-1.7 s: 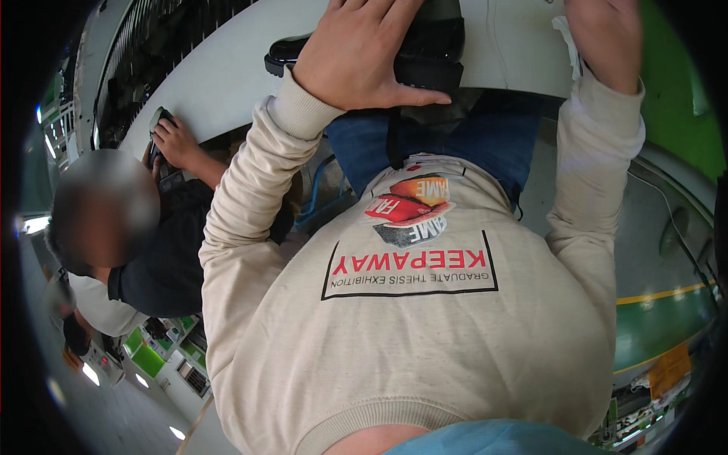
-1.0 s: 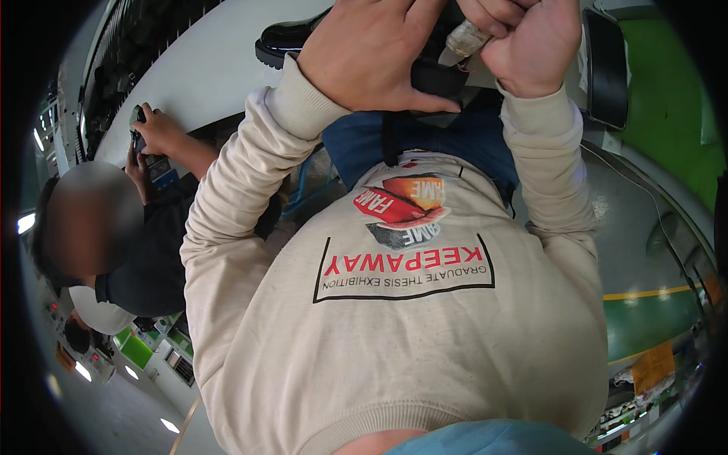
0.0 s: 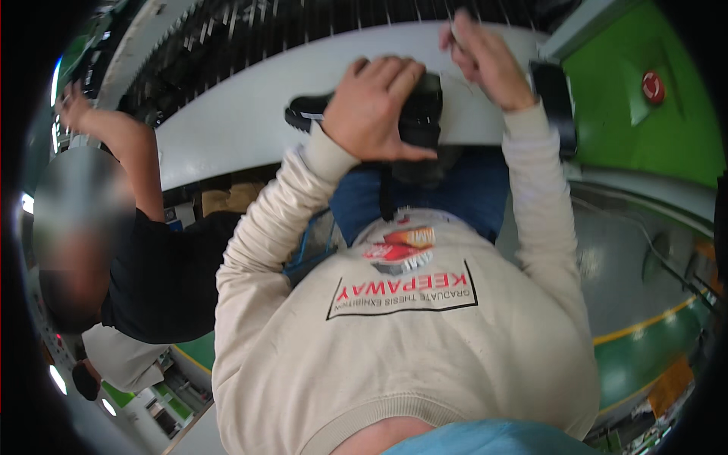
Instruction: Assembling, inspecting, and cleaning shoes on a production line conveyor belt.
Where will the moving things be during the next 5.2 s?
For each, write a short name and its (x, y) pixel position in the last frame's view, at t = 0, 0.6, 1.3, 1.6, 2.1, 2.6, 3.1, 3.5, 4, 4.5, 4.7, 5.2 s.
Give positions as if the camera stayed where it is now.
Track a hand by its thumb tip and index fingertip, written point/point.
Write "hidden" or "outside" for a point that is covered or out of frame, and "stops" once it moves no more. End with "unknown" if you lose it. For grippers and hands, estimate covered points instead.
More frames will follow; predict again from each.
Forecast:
tape-wrapped hand tool: (470, 102) (505, 97) stops
left hand: (432, 148)/(432, 64) (420, 145)/(378, 56) (347, 108)/(331, 99) (350, 107)/(340, 102) (342, 109)/(336, 103) (347, 96)/(342, 90) unknown
right hand: (461, 46)/(448, 45) (384, 126)/(402, 43) unknown

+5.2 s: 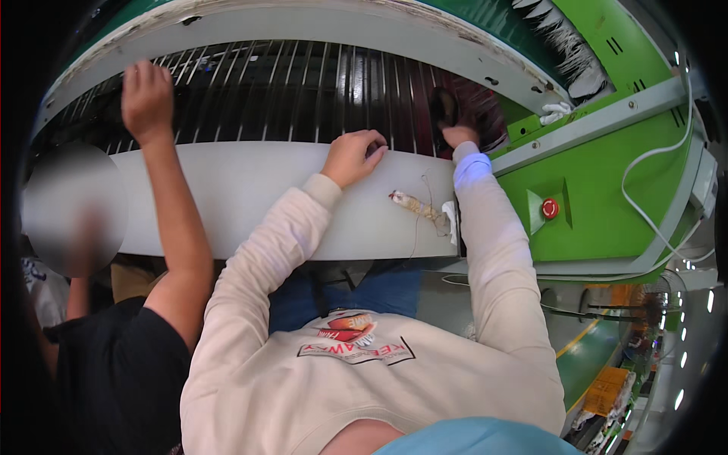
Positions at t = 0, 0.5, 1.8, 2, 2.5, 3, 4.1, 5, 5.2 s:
black patent shoe upper on green last: (444, 110) (421, 80) (72, 278) stops
black rubber sole: hidden hidden hidden hidden outside (433, 166) (382, 190) (305, 195) (335, 195)
left hand: (376, 147)/(374, 143) (389, 153)/(385, 151) (397, 161)/(394, 156) (388, 158)/(384, 155) (393, 159)/(390, 154) (361, 136)/(372, 129) (381, 170)/(369, 150) (293, 135)/(287, 135) (327, 137)/(321, 136)
right hand: (426, 122)/(452, 102) (413, 94)/(430, 80) (553, 24)/(557, 25) (513, 22)/(510, 24) outside (462, 77)/(468, 12) (406, 172)/(408, 159) (374, 96)/(393, 86) (448, 101)/(460, 100)

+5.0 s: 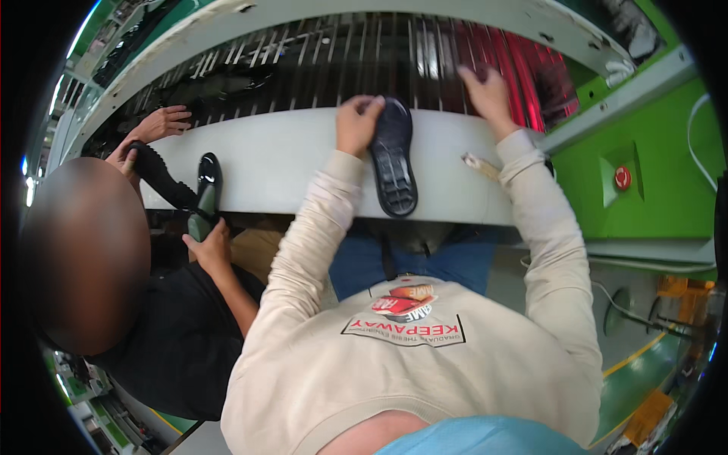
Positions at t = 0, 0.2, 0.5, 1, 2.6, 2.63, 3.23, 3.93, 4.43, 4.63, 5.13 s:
black rubber sole: (394, 156) (423, 159) (415, 162) (401, 157) (400, 159) (401, 159) (414, 130) (427, 144) (246, 130) outside (397, 137)
black patent shoe upper on green last: hidden hidden (558, 98) (495, 77) (464, 143) (466, 143) (481, 150) (490, 162) (475, 161) (482, 164) (478, 156)
left hand: (381, 100)/(377, 101) (415, 104)/(410, 104) (404, 106)/(398, 107) (392, 102)/(381, 100) (404, 114)/(389, 106) (404, 113)/(390, 107) (405, 69)/(410, 58) (436, 109)/(435, 75) (173, 111)/(142, 108) unknown
right hand: (458, 67)/(477, 60) (538, 80)/(551, 80) (526, 80)/(535, 73) (503, 62)/(498, 67) (441, 189)/(462, 159) (442, 189)/(462, 159) (457, 192)/(481, 163) (466, 206)/(488, 180) (456, 208)/(482, 175) (457, 209)/(482, 176) (458, 203)/(483, 170)

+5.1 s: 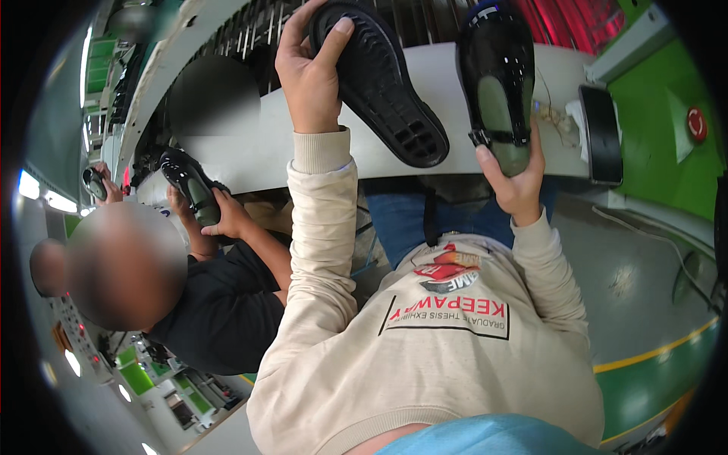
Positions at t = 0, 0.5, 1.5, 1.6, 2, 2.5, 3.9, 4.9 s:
black rubber sole: (378, 85) (380, 98) (347, 100) (347, 103) (344, 112) (341, 116) (341, 133) (407, 47)
black patent shoe upper on green last: (497, 85) (499, 92) (431, 155) (431, 156) (431, 160) (430, 162) (440, 155) (523, 85)
left hand: (347, 19)/outside (342, 44)/(333, 22) (411, 120)/(350, 51) (414, 121)/(350, 53) (415, 119)/(350, 56) (415, 119)/(348, 54) (413, 113)/(358, 50) (423, 86)/(379, 34)
right hand: (482, 148)/(508, 102) (478, 151)/(502, 108) (439, 230)/(460, 158) (437, 230)/(457, 159) (437, 230)/(457, 159) (435, 231)/(455, 158) (441, 231)/(459, 160) (527, 171)/(500, 109)

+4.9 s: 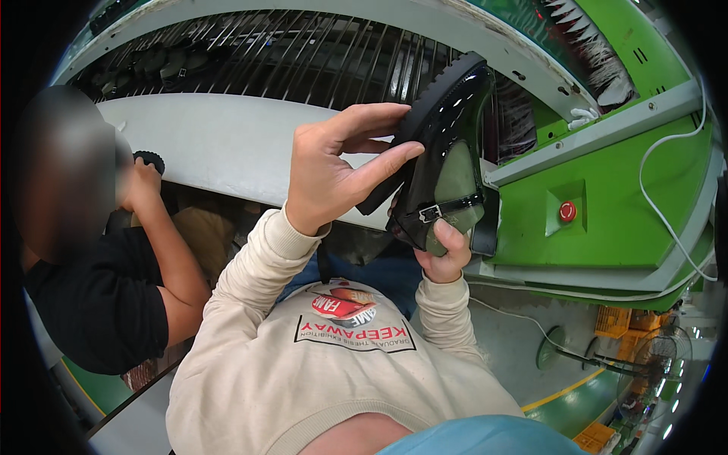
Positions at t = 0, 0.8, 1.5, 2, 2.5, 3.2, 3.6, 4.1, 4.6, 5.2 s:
black rubber sole: (417, 123) (389, 114) (335, 164) (322, 209) (329, 209) (349, 224) (353, 218) (359, 169) (366, 179) (398, 160)
black patent shoe upper on green last: (450, 171) (431, 151) (320, 213) (312, 264) (320, 266) (324, 260) (321, 240) (346, 210) (354, 211) (374, 165)
left hand: (414, 149)/(406, 107) (381, 133)/(380, 112) (272, 156)/(286, 145) (255, 191)/(306, 193) (251, 191)/(302, 191) (270, 183)/(310, 190) (269, 157)/(315, 166) (330, 163)/(309, 122) (339, 162)/(332, 137) (386, 207)/(369, 110)
right hand: (437, 227)/(426, 183) (412, 215)/(417, 181) (330, 275)/(358, 202) (327, 239)/(330, 205) (341, 228)/(340, 215) (341, 205)/(343, 203) (348, 214)/(353, 193) (369, 255)/(386, 226) (371, 270)/(404, 221) (376, 178)/(383, 127)

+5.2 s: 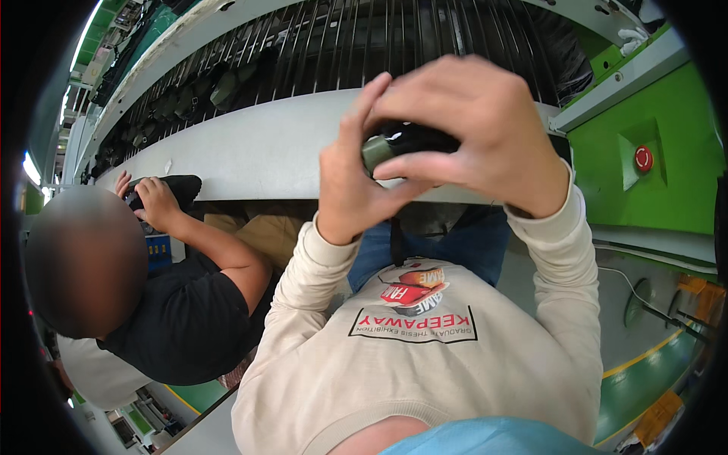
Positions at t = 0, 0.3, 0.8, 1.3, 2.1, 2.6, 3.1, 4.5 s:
black rubber sole: (440, 129) (456, 115) (447, 122) (465, 119) (481, 152) (411, 192) (419, 195) (415, 144)
black patent shoe upper on green last: (412, 143) (394, 136) (406, 146) (425, 138) (448, 173) (397, 166) (404, 173) hidden
left hand: (440, 184)/(386, 83) (421, 168)/(389, 99) (417, 181)/(391, 117) (436, 179)/(406, 113) (460, 211)/(434, 132) (361, 211)/(390, 179) (413, 220)/(376, 147) (410, 179)/(397, 116)
right hand: (415, 158)/(406, 99) (524, 73)/(423, 48) (486, 85)/(394, 76) (482, 86)/(420, 76) (494, 134)/(436, 111) (423, 200)/(406, 135) (442, 185)/(439, 137) (426, 226)/(464, 123)

